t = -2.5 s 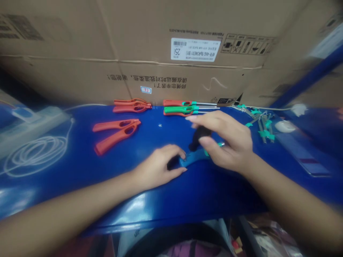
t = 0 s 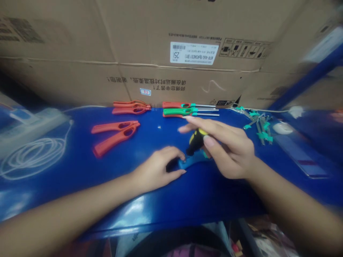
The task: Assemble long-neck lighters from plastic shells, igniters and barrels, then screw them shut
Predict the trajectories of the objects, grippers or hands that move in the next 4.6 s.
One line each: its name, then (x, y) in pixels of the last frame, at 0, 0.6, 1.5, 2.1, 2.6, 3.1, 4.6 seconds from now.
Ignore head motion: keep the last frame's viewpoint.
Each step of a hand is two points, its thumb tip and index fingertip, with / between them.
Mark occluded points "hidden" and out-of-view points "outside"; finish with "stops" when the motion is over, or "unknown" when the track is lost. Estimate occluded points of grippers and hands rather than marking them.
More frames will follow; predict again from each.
blue long-neck lighter: (197, 157) (198, 157) (194, 159) (194, 159) (191, 161) (194, 158) (197, 159)
black and yellow screwdriver: (196, 141) (196, 140) (196, 145) (192, 143) (196, 147) (193, 146) (245, 109)
left hand: (184, 171)/(186, 163) (185, 172)/(186, 161) (185, 172)/(186, 160) (184, 171)/(186, 160) (185, 171)/(186, 161) (185, 172)/(187, 161) (175, 168)/(179, 159)
right hand: (206, 141)/(185, 126) (202, 142)/(184, 126) (189, 148)/(185, 137) (199, 140)/(180, 129) (189, 150)/(183, 141) (196, 146)/(181, 134) (233, 110)/(233, 110)

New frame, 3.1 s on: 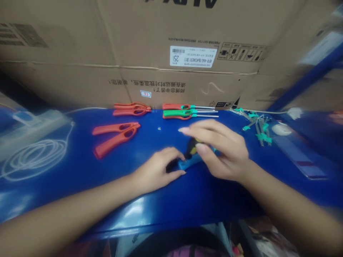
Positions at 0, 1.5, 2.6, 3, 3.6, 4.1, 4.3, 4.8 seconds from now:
blue long-neck lighter: (194, 159) (198, 160) (187, 105) stops
black and yellow screwdriver: (192, 147) (240, 111) hidden hidden hidden hidden hidden hidden
left hand: (185, 173)/(187, 162) (175, 169)/(179, 160) (173, 106)/(176, 104) (171, 106)/(175, 103) (172, 107)/(175, 102) (154, 94)/(154, 90) (136, 106)/(134, 108) (141, 111)/(139, 115)
right hand: (195, 147)/(181, 136) (232, 112)/(232, 112) (226, 126)/(222, 128) (231, 134)/(227, 131) (228, 135)/(227, 128) (226, 131)/(227, 122) (220, 130)/(217, 121) (206, 135)/(199, 132)

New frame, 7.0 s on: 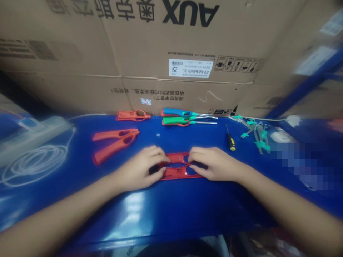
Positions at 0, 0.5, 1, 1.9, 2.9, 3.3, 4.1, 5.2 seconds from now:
red lighter shell half: (177, 158) (180, 156) (169, 157) stops
red lighter shell half: (178, 173) (180, 173) (180, 173) (170, 174) stops
metal barrel with wire and teal tip: hidden hidden hidden (245, 122) (240, 122) (245, 116) (199, 148) (199, 169)
metal barrel with wire and teal tip: hidden hidden hidden (235, 130) (240, 136) (241, 139) stops
left hand: (165, 169)/(173, 166) (164, 166)/(171, 163) (168, 180)/(176, 171) (155, 180)/(160, 173) (157, 180)/(161, 173) (155, 180)/(160, 174) (164, 166)/(162, 146) (164, 170)/(167, 169)
right hand: (192, 167)/(190, 165) (196, 152)/(193, 150) (240, 132)/(246, 131) (241, 119)/(235, 117) (241, 135)/(241, 135) (246, 123)/(247, 121) (199, 152)/(199, 153) (198, 173)/(192, 173)

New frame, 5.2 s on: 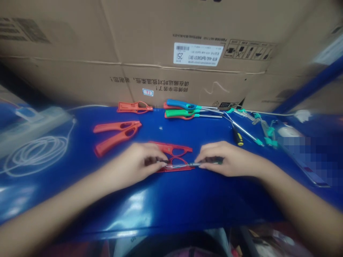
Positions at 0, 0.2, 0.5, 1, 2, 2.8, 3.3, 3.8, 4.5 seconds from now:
left hand: (167, 164)/(170, 162) (166, 164)/(171, 164) (166, 165)/(169, 164) (167, 166)/(170, 165) (168, 164)/(175, 164) (165, 168)/(166, 169) (166, 173)/(169, 171) (170, 170)/(178, 170) (169, 171)/(181, 168)
right hand: (202, 167)/(196, 167) (202, 168)/(197, 169) (202, 167)/(201, 172) (204, 167)/(202, 171) (188, 175)/(191, 173) (188, 175)/(190, 173) (185, 175)/(190, 173) (188, 168)/(190, 168) (190, 169)/(187, 169)

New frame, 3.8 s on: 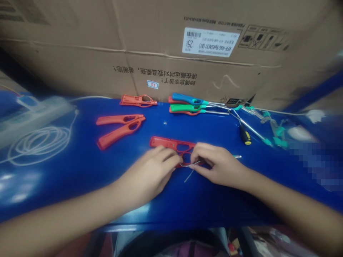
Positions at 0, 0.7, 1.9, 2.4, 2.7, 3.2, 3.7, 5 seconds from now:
metal barrel with wire and teal tip: (215, 159) (216, 158) (215, 158) (216, 158) (217, 157) (216, 155) (216, 155) (227, 167)
left hand: (174, 167)/(182, 166) (173, 167)/(185, 165) (175, 166)/(184, 165) (172, 167)/(184, 165) (175, 167)/(182, 165) (177, 166)/(180, 161) (176, 166)/(177, 165) (172, 165)/(182, 159)
right hand: (193, 165)/(195, 165) (195, 166)/(191, 166) (196, 165)/(192, 169) (196, 166)/(187, 167) (196, 166)/(195, 165) (195, 165)/(186, 156) (193, 166)/(188, 159) (237, 109)/(238, 104)

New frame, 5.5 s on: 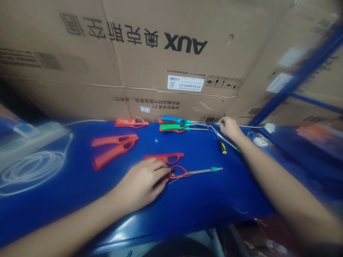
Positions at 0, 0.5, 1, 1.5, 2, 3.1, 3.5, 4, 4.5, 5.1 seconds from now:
red lighter shell half: (174, 173) (172, 173) (171, 174) (169, 175) (169, 176) (166, 178) (166, 178) (165, 178) (166, 177) (170, 176)
small teal plastic trigger: (220, 123) (187, 154) (191, 163) (193, 161) (188, 156) (175, 173) (174, 173) (173, 174) (174, 174) (177, 176)
left hand: (166, 178)/(173, 174) (167, 178)/(175, 172) (168, 179)/(174, 173) (167, 179)/(172, 174) (167, 180)/(171, 174) (166, 181)/(171, 174) (167, 181)/(171, 174) (167, 180)/(170, 174) (167, 179)/(174, 168) (160, 184)/(176, 173)
right hand: (214, 121)/(215, 120) (186, 150)/(186, 148) (193, 162)/(193, 163) (195, 165)/(194, 162) (193, 160)/(191, 160) (183, 175)/(181, 176) (183, 175)/(183, 178) (183, 177)/(182, 178) (184, 177)/(180, 178) (189, 174)/(184, 174)

